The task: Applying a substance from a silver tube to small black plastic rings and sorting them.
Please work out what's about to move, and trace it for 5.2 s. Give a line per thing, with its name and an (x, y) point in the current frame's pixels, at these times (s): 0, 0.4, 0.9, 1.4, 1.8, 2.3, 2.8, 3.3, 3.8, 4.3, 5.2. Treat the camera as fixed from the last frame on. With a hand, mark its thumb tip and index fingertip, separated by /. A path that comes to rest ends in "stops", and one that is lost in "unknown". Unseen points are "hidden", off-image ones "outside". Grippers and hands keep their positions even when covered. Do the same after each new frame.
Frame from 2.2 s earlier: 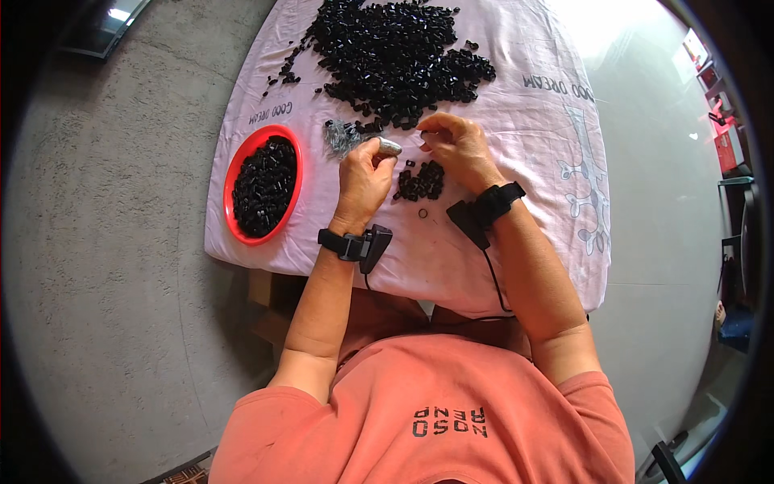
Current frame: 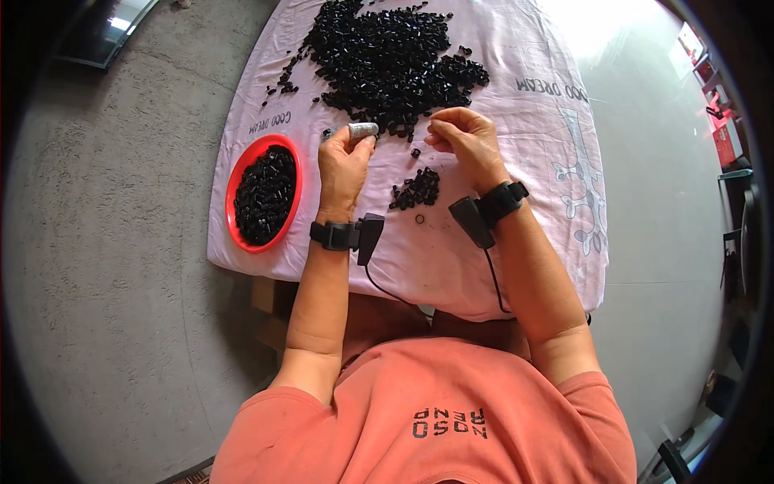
small black plastic insert: (429, 119) (431, 118) (428, 121) (422, 129) (418, 133) (414, 137) stops
left hand: (372, 138)/(374, 130) (393, 140)/(399, 132) (403, 143)/(403, 138) (405, 148)/(402, 143) (401, 145)/(395, 141) (409, 136)/(404, 133) (350, 167)/(347, 165) (354, 165)/(352, 163) (358, 163)/(356, 162) (364, 163)/(362, 157) (361, 153)/(360, 153)
right hand: (432, 124)/(428, 121) (440, 119)/(433, 116) (433, 124)/(426, 122) (429, 132)/(422, 127) (422, 139)/(420, 133) (418, 142)/(414, 140) stops

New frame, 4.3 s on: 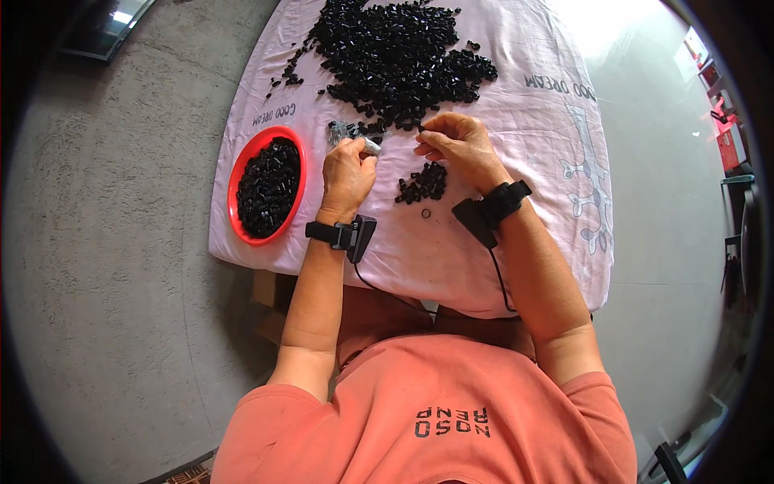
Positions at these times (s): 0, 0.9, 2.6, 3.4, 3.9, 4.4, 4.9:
small black plastic insert: (421, 128) (418, 131) (410, 139) (423, 130) (442, 106) (444, 106) (436, 110)
left hand: (370, 156)/(367, 150) (367, 146)/(365, 146) (406, 128)/(410, 126) (417, 126)/(415, 122) (402, 121)/(404, 116) (409, 136)/(413, 128) (405, 171)/(406, 165)
right hand: (424, 133)/(421, 134) (421, 136)/(419, 135) (414, 140)/(410, 140) (425, 130)/(419, 133) (450, 109)/(442, 110) (452, 106)/(445, 108) (445, 113)/(436, 114)

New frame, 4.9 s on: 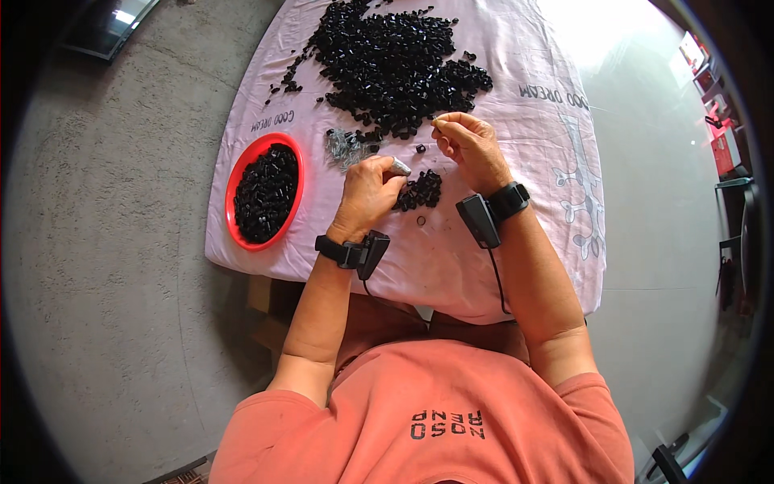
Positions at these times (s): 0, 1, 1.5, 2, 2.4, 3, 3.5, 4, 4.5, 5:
small black plastic insert: (432, 120) (429, 122) (429, 122) (428, 124) (423, 130) (414, 141) (412, 141) (411, 143) (413, 142) hidden
black plastic ring housing: (421, 149) (421, 149) (421, 149) (424, 150) (414, 142) stops
left hand: (401, 179)/(402, 173) (398, 164)/(401, 160) (418, 153)/(413, 148) (419, 154)/(413, 146) (410, 146)/(412, 143) (402, 140)/(406, 132) (405, 141)/(408, 136) (402, 141)/(406, 135) (406, 142)/(411, 138) (411, 156)/(414, 140)
right hand: (441, 123)/(432, 124) (436, 125)/(430, 125) (437, 125)/(430, 126) (436, 126)/(430, 127) (428, 133)/(424, 135) (420, 144)/(416, 146) (417, 144)/(412, 145) (416, 147)/(410, 139) (416, 149)/(418, 139) (417, 149)/(418, 140)

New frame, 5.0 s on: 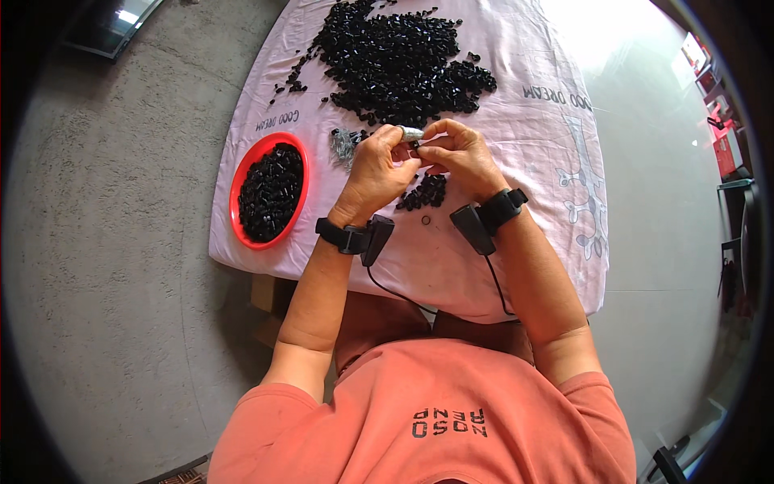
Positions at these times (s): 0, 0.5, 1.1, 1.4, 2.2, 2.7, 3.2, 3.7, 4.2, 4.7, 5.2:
black plastic ring housing: (414, 144) (412, 143) (376, 142) hidden hidden hidden hidden hidden hidden hidden hidden
small black plastic insert: hidden hidden hidden hidden (412, 175) (412, 175) (413, 178) (408, 151) stops
left hand: (415, 156)/(417, 140) (412, 152)/(407, 144) (369, 149)/(364, 138) (273, 179)/(263, 170) (380, 166)/(377, 163) (397, 144)/(397, 143) (388, 154)/(394, 148) (386, 152)/(388, 146) (395, 147)/(394, 138) (396, 146)/(396, 136) (399, 144)/(400, 136)
right hand: (420, 148)/(422, 140) (421, 142)/(418, 138) (427, 138)/(421, 136) (418, 159)/(414, 158) (436, 133)/(431, 129) (431, 145)/(422, 138) (421, 178)/(418, 173) (415, 160)/(408, 152) (416, 150)/(407, 147) stops

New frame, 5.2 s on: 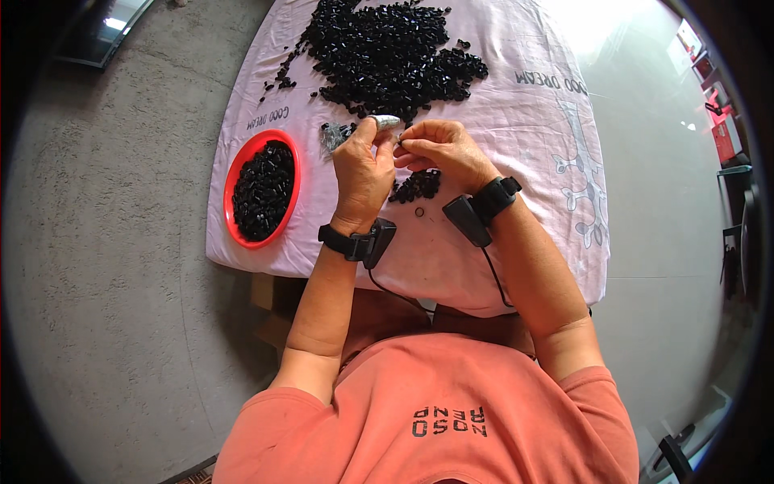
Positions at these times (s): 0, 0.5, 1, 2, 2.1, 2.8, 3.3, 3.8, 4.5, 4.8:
small black plastic insert: (400, 142) (411, 133) (421, 116) (407, 133) (408, 133) (405, 136) (405, 140) (406, 139) hidden hidden
left hand: (391, 135)/(391, 126) (402, 125)/(405, 115) (401, 140)/(401, 133) (398, 125)/(396, 119) (400, 126)/(398, 120) (398, 130)/(398, 127) stops
right hand: (406, 141)/(399, 141) (415, 131)/(409, 134) (428, 116)/(421, 117) (412, 133)/(405, 134) (411, 133)/(404, 135) (408, 137)/(401, 136) (406, 143)/(398, 135) (408, 140)/(405, 130) (410, 138)/(400, 121) (410, 139)/(400, 124)

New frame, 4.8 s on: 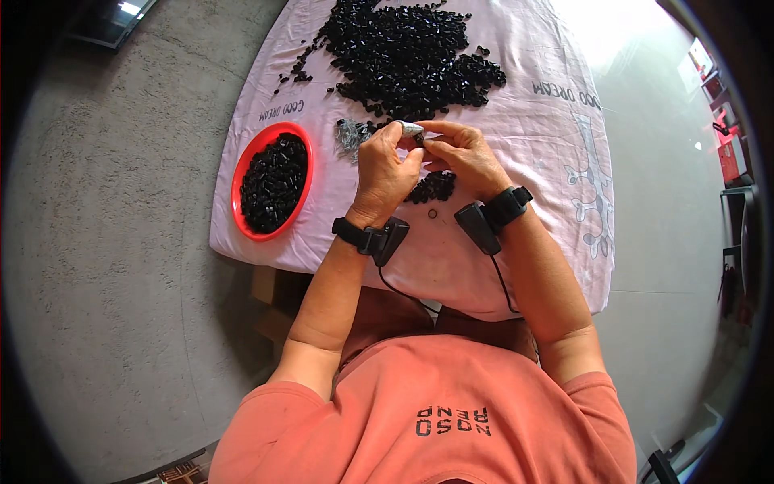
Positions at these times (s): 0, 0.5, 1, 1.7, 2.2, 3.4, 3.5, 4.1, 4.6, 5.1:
small black plastic piece: hidden hidden hidden hidden hidden (425, 146) (425, 146) (420, 148) (428, 134) (426, 125)
left hand: (415, 148)/(413, 132) (411, 150)/(410, 139) (403, 144)/(399, 133) (344, 148)/(341, 140) (379, 142)/(385, 134) (391, 153)/(392, 149) (391, 153)/(391, 149) (399, 153)/(395, 143) (395, 158)/(388, 156) (396, 156)/(391, 155)
right hand: (427, 141)/(416, 126) (422, 148)/(411, 133) (430, 134)/(419, 122) (452, 118)/(446, 107) (442, 123)/(435, 103) (450, 125)/(436, 111) (450, 123)/(437, 110) (432, 151)/(424, 144) (432, 138)/(429, 133) (436, 131)/(427, 126)

